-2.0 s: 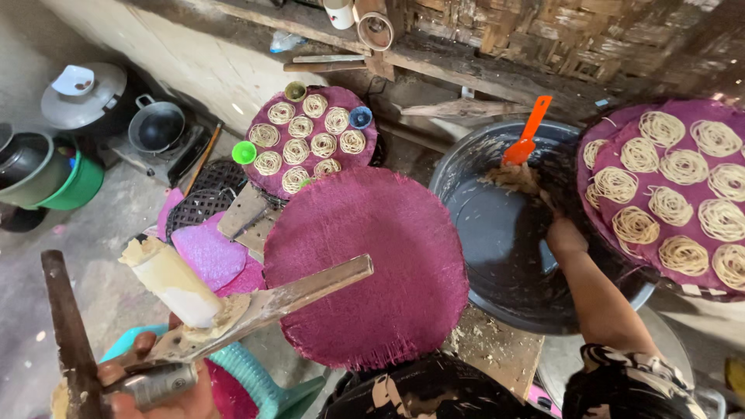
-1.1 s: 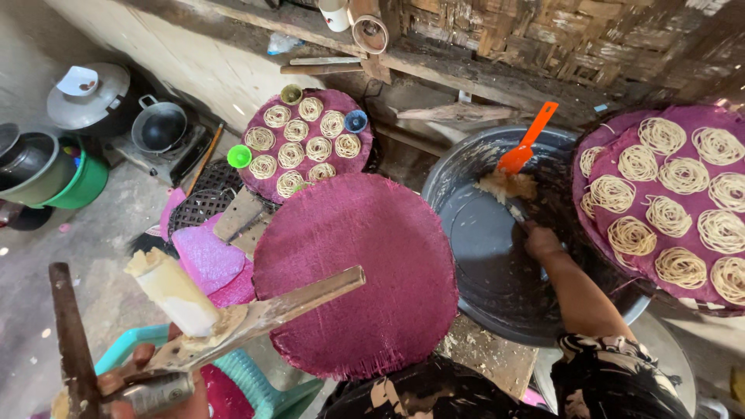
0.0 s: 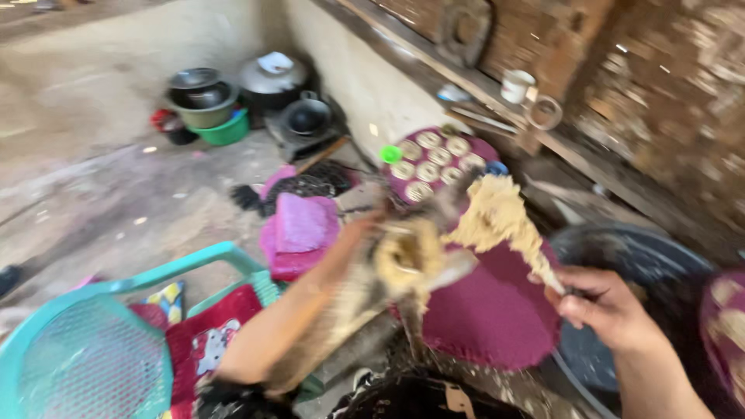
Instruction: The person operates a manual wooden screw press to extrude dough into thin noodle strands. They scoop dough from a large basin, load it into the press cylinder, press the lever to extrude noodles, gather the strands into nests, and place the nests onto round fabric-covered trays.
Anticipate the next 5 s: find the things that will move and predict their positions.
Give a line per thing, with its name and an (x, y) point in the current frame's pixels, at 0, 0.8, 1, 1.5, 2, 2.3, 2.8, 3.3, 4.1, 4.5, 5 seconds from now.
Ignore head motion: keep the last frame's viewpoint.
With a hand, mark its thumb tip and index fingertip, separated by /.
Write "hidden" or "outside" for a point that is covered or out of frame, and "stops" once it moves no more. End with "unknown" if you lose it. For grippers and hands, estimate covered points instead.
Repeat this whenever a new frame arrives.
wooden press handle with metal cylinder: (402, 258) (382, 244) (372, 239) (403, 257) (364, 219) (364, 217) (390, 262) (372, 245) (424, 195) (415, 177) (400, 187)
wooden press handle with plunger: (419, 297) (386, 296) (378, 289) (386, 311) (392, 273) (388, 268) (358, 298) (371, 296) (443, 228) (438, 225) (430, 230)
long wooden dough spatula: (536, 256) (457, 260) (508, 215) (483, 256) (453, 239) (447, 256) (484, 255) (460, 256) (494, 213) (481, 238) (492, 252)
left hand: (396, 238)/(407, 231) (373, 229)/(380, 222) (365, 229)/(369, 220) (390, 253)/(392, 241) (385, 240)/(384, 207) (372, 229)/(363, 208) (389, 260)/(385, 242) (362, 229)/(367, 230) (421, 190)/(421, 170) (391, 161)/(404, 163) (385, 175)/(389, 165)
right hand: (565, 304)/(543, 278) (485, 261)/(462, 242) (548, 230)/(550, 207) (480, 262)/(459, 251) (469, 255)/(481, 240) (469, 274)/(473, 253) (521, 266)/(513, 249) (502, 262)/(483, 249) (507, 218)/(519, 216) (496, 253)/(510, 243) (512, 263)/(522, 244)

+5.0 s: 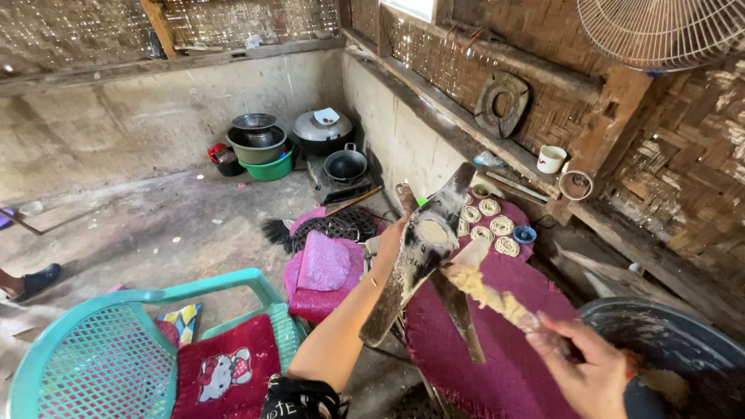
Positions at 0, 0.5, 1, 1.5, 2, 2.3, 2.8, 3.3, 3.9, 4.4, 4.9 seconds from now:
wooden press handle with metal cylinder: (428, 239) (357, 214) (378, 246) (350, 246) (492, 348) (508, 352) (314, 233) (439, 303) (474, 335) (491, 349) (508, 380)
wooden press handle with plunger: (454, 285) (422, 300) (401, 358) (428, 324) (469, 260) (465, 258) (422, 249) (568, 368) (547, 348) (532, 352) (587, 376)
long wooden dough spatula: (518, 314) (562, 313) (504, 350) (516, 378) (508, 326) (504, 329) (650, 400) hidden hidden hidden hidden
left hand: (416, 225)/(420, 216) (361, 253)/(370, 239) (361, 292)/(372, 285) (368, 289)/(372, 270) (471, 329)/(469, 312) (466, 322)/(478, 318) (355, 252)/(347, 230) (432, 347)/(466, 272) (459, 346)/(474, 320) (490, 366)/(500, 339) (476, 275)/(515, 199)
right hand: (539, 328)/(550, 310) (577, 342)/(582, 321) (519, 357)/(522, 338) (537, 400)/(542, 375) (534, 369)/(535, 357) (529, 373)/(531, 361) (652, 403)/(668, 402) (645, 415)/(531, 346) (530, 405)/(574, 330) outside/(572, 343) outside

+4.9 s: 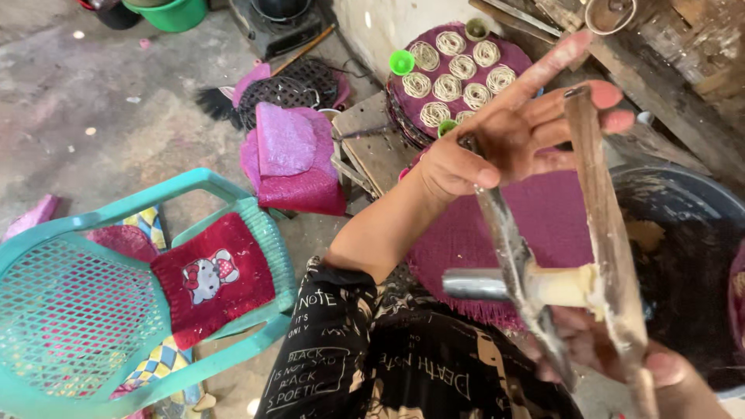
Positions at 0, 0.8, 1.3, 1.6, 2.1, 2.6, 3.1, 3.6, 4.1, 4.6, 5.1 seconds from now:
wooden press handle with metal cylinder: (518, 279) (513, 251) (492, 265) (498, 281) (504, 250) (464, 220) (468, 224) (454, 244) (505, 200) (468, 178) (462, 175)
wooden press handle with plunger: (608, 274) (560, 243) (536, 258) (541, 290) (548, 254) (496, 218) (507, 227) (486, 242) (545, 196) (490, 164) (486, 158)
left hand: (497, 180)/(558, 59) (428, 94)/(493, 73) (396, 99)/(467, 76) (433, 141)/(489, 127) (446, 97)/(503, 86) (385, 78)/(425, 63) (383, 80)/(429, 62) (379, 107)/(419, 96) (419, 32)/(481, 17) (389, 44)/(438, 26) (373, 33)/(426, 10)
right hand: (639, 351)/(531, 310) (610, 333)/(569, 310) (583, 354)/(561, 334) (584, 371)/(563, 350) (584, 335)/(563, 316) (535, 267)/(509, 273) (540, 288)/(532, 276) (520, 302)/(512, 299) (602, 267)/(552, 255) (530, 194)/(507, 216) (528, 200)/(516, 224)

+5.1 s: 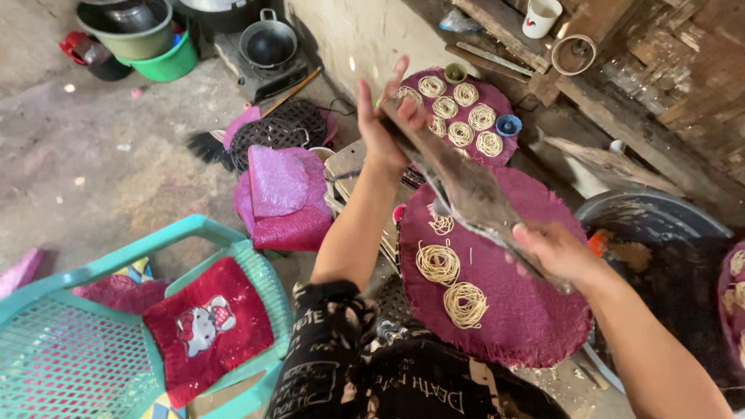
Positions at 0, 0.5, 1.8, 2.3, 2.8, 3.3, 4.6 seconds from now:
wooden press handle with metal cylinder: (454, 209) (439, 214) (358, 280) (285, 326) (284, 326) (301, 327) (325, 324)
wooden press handle with plunger: (475, 192) (462, 207) (341, 267) (249, 328) (248, 327) (265, 323) (287, 314)
left hand: (361, 84)/(408, 61) (346, 99)/(391, 80) (376, 254)/(370, 228) (295, 301)/(298, 290) (318, 303)/(298, 289) (335, 303)/(318, 291) (333, 298)/(329, 294)
right hand: (519, 229)/(510, 252) (506, 243)/(497, 253) (472, 274)/(462, 265) (465, 274)/(454, 268) (481, 271)/(470, 263) (490, 338)/(477, 327) (473, 263)/(460, 253)

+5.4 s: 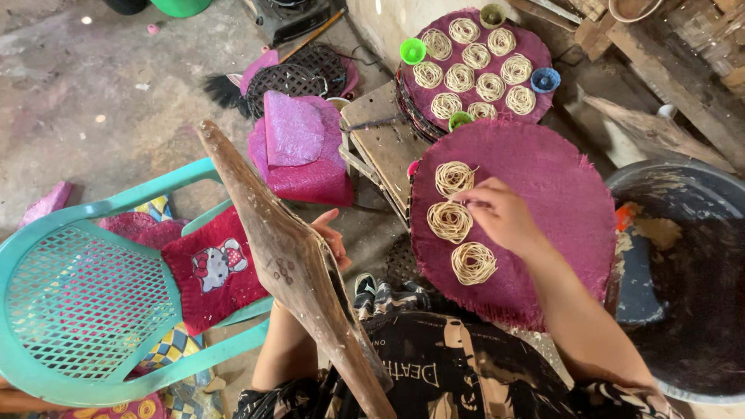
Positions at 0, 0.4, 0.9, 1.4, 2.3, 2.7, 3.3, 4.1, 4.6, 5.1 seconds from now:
wooden press handle with metal cylinder: (328, 274) (347, 275) (403, 248) (383, 261) (465, 227) (457, 226) (539, 216) (541, 228) (464, 169) (422, 165)
wooden press handle with plunger: (291, 265) (310, 258) (380, 238) (354, 249) (494, 221) (484, 226) (574, 210) outside (632, 234) (585, 209)
long wooden dough spatula: (615, 279) (615, 279) (615, 279) (615, 279) (615, 279) (615, 279) (615, 279) (615, 279) (599, 251) (647, 264)
left hand: (337, 256)/(335, 244) (336, 240)/(353, 219) (416, 243)/(420, 216) (394, 248)/(397, 224) (473, 237)/(461, 213) (455, 242)/(450, 220) (531, 222)/(515, 214) (577, 266)/(600, 240) (507, 202)/(511, 171) (468, 196)/(455, 162)
right hand: (473, 206)/(460, 200) (711, 229)/(722, 226) (590, 238)/(590, 225) (567, 232)/(570, 225) (590, 219)/(588, 201) (619, 235)/(632, 218) (607, 258)/(565, 224) outside (568, 262)/(578, 239) (620, 271)/(627, 264)

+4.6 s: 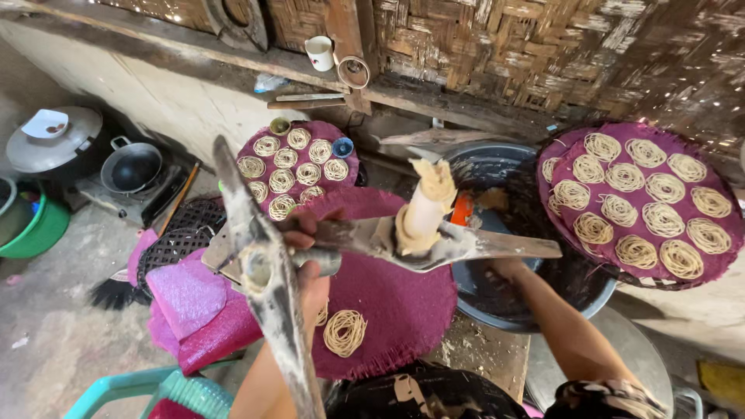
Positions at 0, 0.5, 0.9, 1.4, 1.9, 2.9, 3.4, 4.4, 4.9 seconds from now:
wooden press handle with metal cylinder: (265, 270) (236, 286) (231, 291) (244, 302) (415, 255) (422, 239) (446, 250) (449, 251) (444, 224)
wooden press handle with plunger: (419, 236) (389, 235) (382, 240) (397, 256) (462, 299) (460, 282) (475, 279) (483, 287) (481, 256)
long wooden dough spatula: (483, 233) (519, 217) (504, 219) (511, 212) (548, 220) (505, 288) (530, 294) (526, 275) (464, 246)
left hand: (319, 271)/(306, 247) (292, 284)/(269, 264) (281, 287)/(266, 266) (298, 295)/(285, 273) (434, 279)/(430, 252) (431, 251)/(419, 229) (434, 258)/(429, 244) (449, 264)/(444, 242) (438, 226)/(430, 208)
right hand: (474, 254)/(469, 232) (514, 235)/(515, 227) (497, 234)/(497, 224) (513, 227)/(508, 223) (591, 234)/(572, 220) (579, 225)/(579, 202) (537, 248)/(491, 238) (500, 259)/(484, 243) (509, 233)/(523, 217)

